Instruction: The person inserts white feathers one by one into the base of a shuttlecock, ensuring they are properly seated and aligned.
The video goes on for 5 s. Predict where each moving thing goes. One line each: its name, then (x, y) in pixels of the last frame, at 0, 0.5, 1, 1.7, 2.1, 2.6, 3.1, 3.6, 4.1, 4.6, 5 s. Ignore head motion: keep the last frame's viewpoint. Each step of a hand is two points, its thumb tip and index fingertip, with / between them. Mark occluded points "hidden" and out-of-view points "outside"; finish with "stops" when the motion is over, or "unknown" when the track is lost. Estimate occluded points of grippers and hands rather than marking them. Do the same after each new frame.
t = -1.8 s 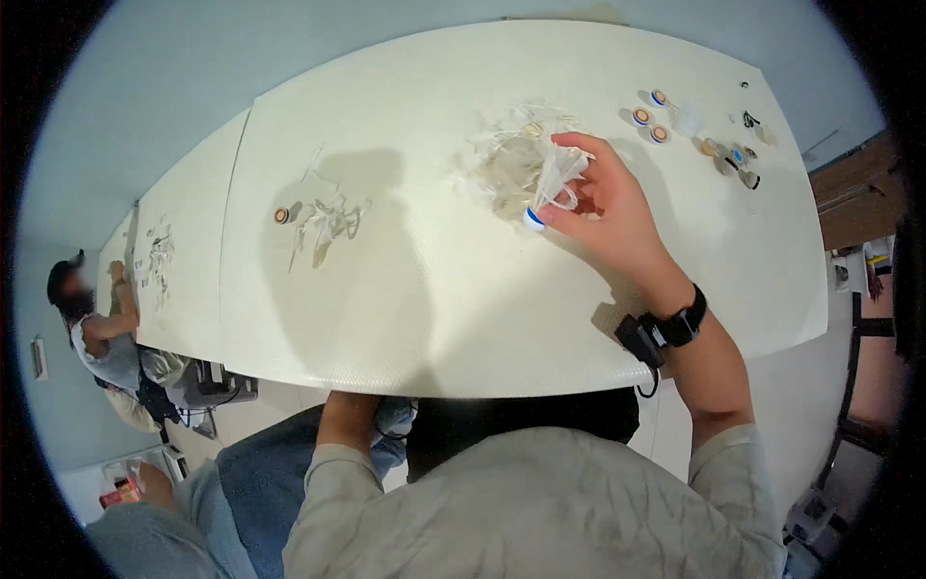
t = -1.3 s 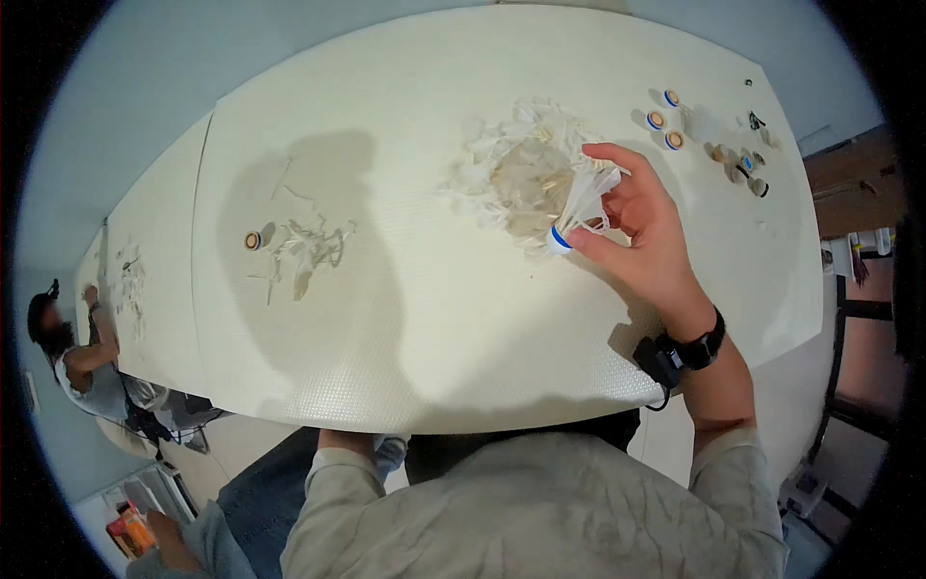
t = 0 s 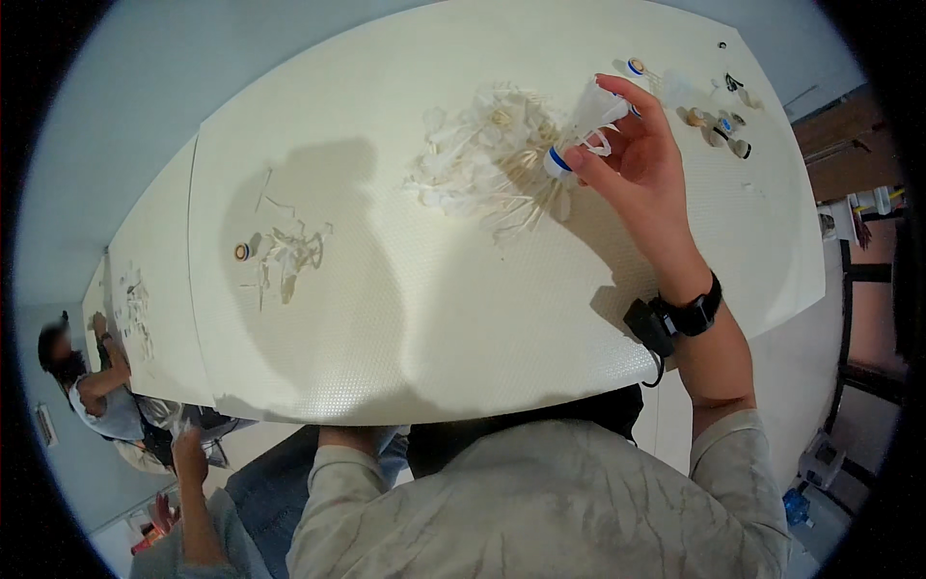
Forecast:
white shuttlecock with blue band: (584, 127) (565, 145) (539, 188) (390, 203) (436, 224) (467, 241) (504, 265) (503, 257) stops
white feather: hidden hidden hidden hidden (536, 135) (574, 190) (562, 210) (554, 225) (558, 217) (554, 226) (546, 220)
left hand: (245, 404)/(239, 399) (225, 306)/(221, 293) (441, 352)/(411, 278) (434, 219)/(432, 201) (475, 250)/(471, 240) (510, 265)/(494, 248) (528, 282)/(508, 247) (523, 275)/(499, 237) stops
right hand: (567, 155)/(595, 80) (549, 172)/(574, 93) (531, 234)/(546, 131) (507, 201)/(507, 190) (548, 173)/(547, 166) (548, 215)/(543, 196) (546, 229)/(544, 220) (545, 236)/(549, 221) (548, 232)/(556, 216) (547, 237)/(548, 220) (553, 233)/(558, 215)

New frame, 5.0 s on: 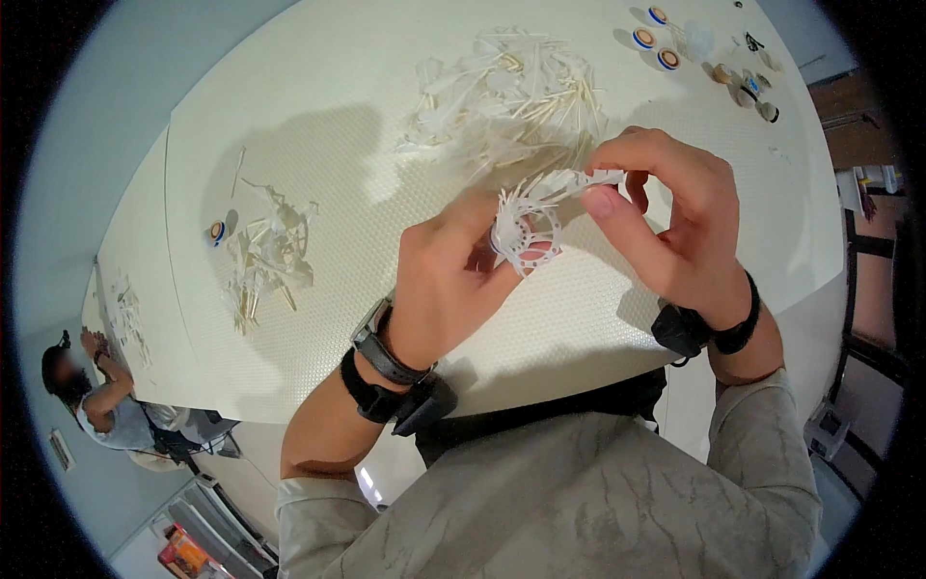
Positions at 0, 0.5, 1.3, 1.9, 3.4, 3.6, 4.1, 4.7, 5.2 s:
white shuttlecock with blue band: (524, 229) (522, 227) (523, 241) (515, 243) (511, 240) (513, 249) (526, 252) (569, 260) (567, 253)
white feather: (577, 185) (579, 179) (572, 189) (563, 201) (557, 205) (560, 208) (575, 217) (598, 240) (599, 226)
left hand: (540, 252)/(510, 203) (538, 255)/(517, 205) (537, 261)/(514, 221) (542, 265)/(516, 228) (525, 257)/(516, 230) (518, 265)/(509, 236) (532, 264)/(520, 206) (528, 262)/(547, 178) (528, 256)/(534, 171)
right hand: (586, 202)/(592, 178) (594, 184)/(598, 173) (588, 198)/(597, 192) (588, 201)/(592, 192) (576, 229)/(583, 215) (573, 231)/(581, 217) (573, 236)/(572, 217) (577, 254)/(561, 226) (570, 243)/(556, 215)

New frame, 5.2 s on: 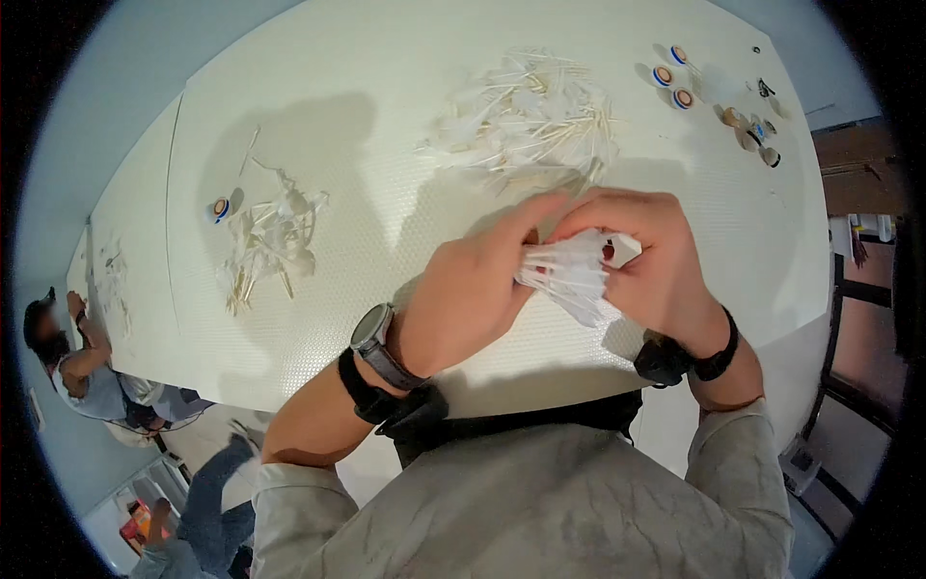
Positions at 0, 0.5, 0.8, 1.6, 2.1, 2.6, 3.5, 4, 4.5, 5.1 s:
white shuttlecock with blue band: (567, 271) (475, 183) (465, 180) (506, 212) (485, 226) (496, 239) (515, 237) (523, 246) stops
white feather: hidden hidden (581, 117) (576, 211) (568, 195) (574, 209) (601, 216) (601, 231) (588, 229) (579, 226)
left hand: (529, 270)/(546, 190) (507, 214)/(500, 183) (498, 205)/(492, 179) (535, 254)/(538, 244) (531, 261)/(518, 251) (541, 267)/(524, 259) (537, 254)/(526, 218) (533, 269)/(530, 229) (538, 268)/(532, 226) (533, 280)/(530, 228)
right hand: (572, 261)/(562, 234) (591, 134)/(578, 104) (604, 131)/(588, 110) (563, 233)/(548, 219) (598, 188)/(583, 158) (567, 227)/(565, 210) (586, 220)/(582, 205) (586, 230)/(585, 218) (574, 241)/(586, 224) (570, 239)/(580, 221)

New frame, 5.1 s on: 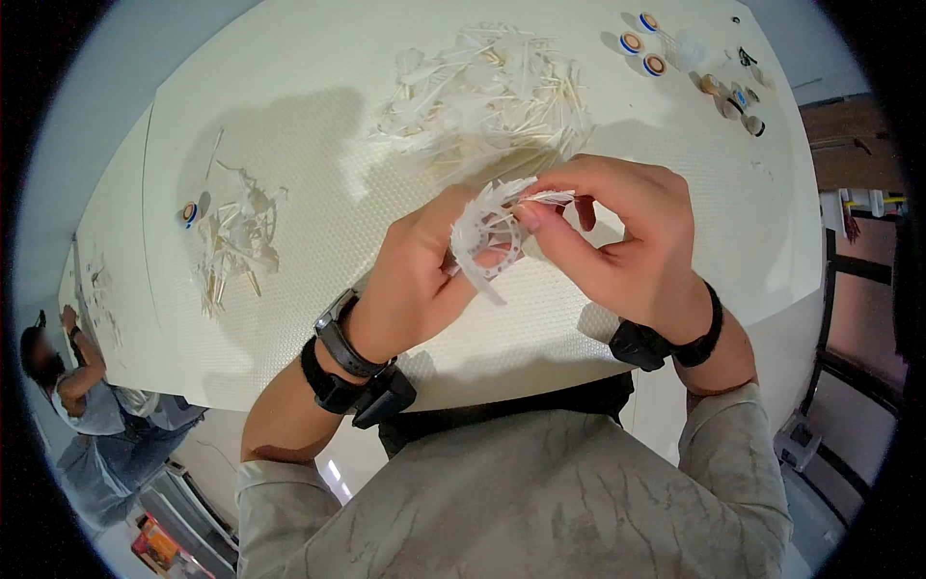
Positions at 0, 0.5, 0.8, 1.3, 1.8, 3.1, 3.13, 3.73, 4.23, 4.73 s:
white shuttlecock with blue band: (486, 234) (479, 242) (477, 243) (478, 250) (482, 253) (488, 248) (487, 247) (486, 245) (486, 234) (459, 219)
white feather: (537, 201) (528, 210) (525, 214) (528, 222) (526, 226) (522, 212) (521, 211) (523, 209) (519, 201) hidden
left hand: (500, 263)/(494, 208) (502, 249)/(506, 211) (504, 252)/(506, 219) (507, 252)/(508, 222) (510, 253)/(511, 218) (513, 263)/(500, 214) (513, 260)/(503, 213) (499, 256)/(500, 201) (498, 250)/(493, 202) (479, 228)/(473, 197)
right hand: (529, 216)/(537, 196) (523, 220)/(533, 209) (523, 225)/(532, 213) (528, 233)/(526, 216) (525, 231)/(531, 222) (524, 226)/(531, 207) (524, 225)/(531, 207) (520, 227)/(522, 205) (517, 219)/(522, 199) (570, 107)/(584, 104)

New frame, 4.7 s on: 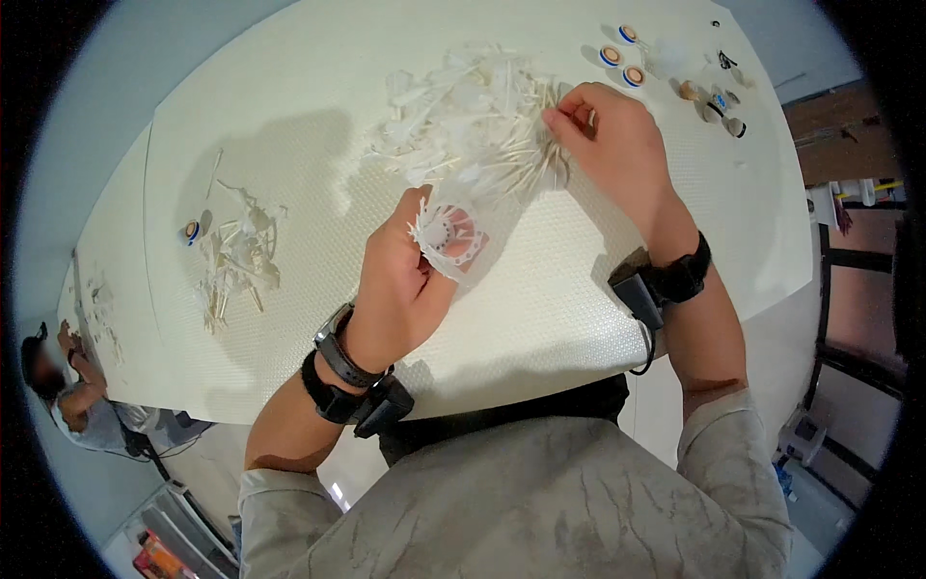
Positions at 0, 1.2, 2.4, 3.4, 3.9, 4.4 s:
white shuttlecock with blue band: (450, 232) (417, 205) (418, 217) (455, 248) (420, 218) (453, 251)
white feather: (554, 116) (507, 199) (509, 187) (535, 200) (551, 181) (496, 187)
left hand: (470, 240)/(462, 211) (459, 224)/(466, 232) (470, 242)/(464, 239) (476, 262)/(477, 233) (471, 244)/(474, 225) (485, 262)/(473, 259)
right hand: (553, 119)/(567, 116) (521, 209)/(512, 192) (512, 206)/(514, 192) (523, 212)/(525, 194) (548, 187)/(553, 175) (527, 211)/(523, 173)

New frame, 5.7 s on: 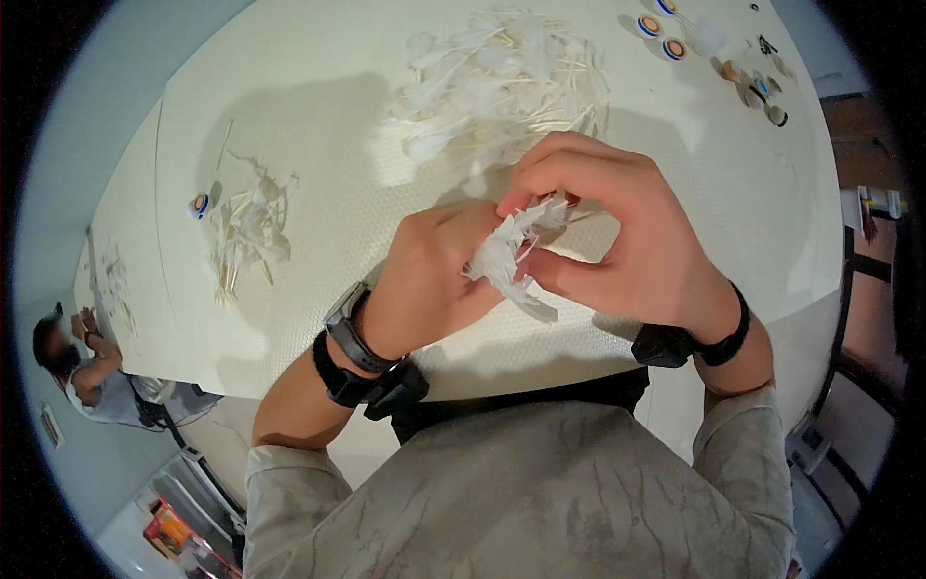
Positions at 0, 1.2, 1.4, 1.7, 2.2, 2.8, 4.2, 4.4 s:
white shuttlecock with blue band: (512, 258) (538, 312) (536, 314) (540, 324) (542, 326) (538, 323) (485, 231) (485, 232)
white feather: (557, 224) (555, 291) (554, 300) (558, 309) (559, 308) (556, 303) (571, 180) (570, 181)
left hand: (518, 272)/(505, 238) (499, 265)/(505, 240) (494, 268)/(507, 237) (493, 276)/(506, 245) (493, 277)/(503, 247) (495, 273)/(508, 243) (504, 247)/(503, 229) (505, 249)/(504, 227)
right hand: (542, 248)/(531, 216) (549, 282)/(537, 249) (542, 283)/(537, 255) (551, 284)/(535, 264) (547, 284)/(534, 267) (548, 288)/(539, 264) (585, 184)/(581, 165) (587, 183)/(583, 166)

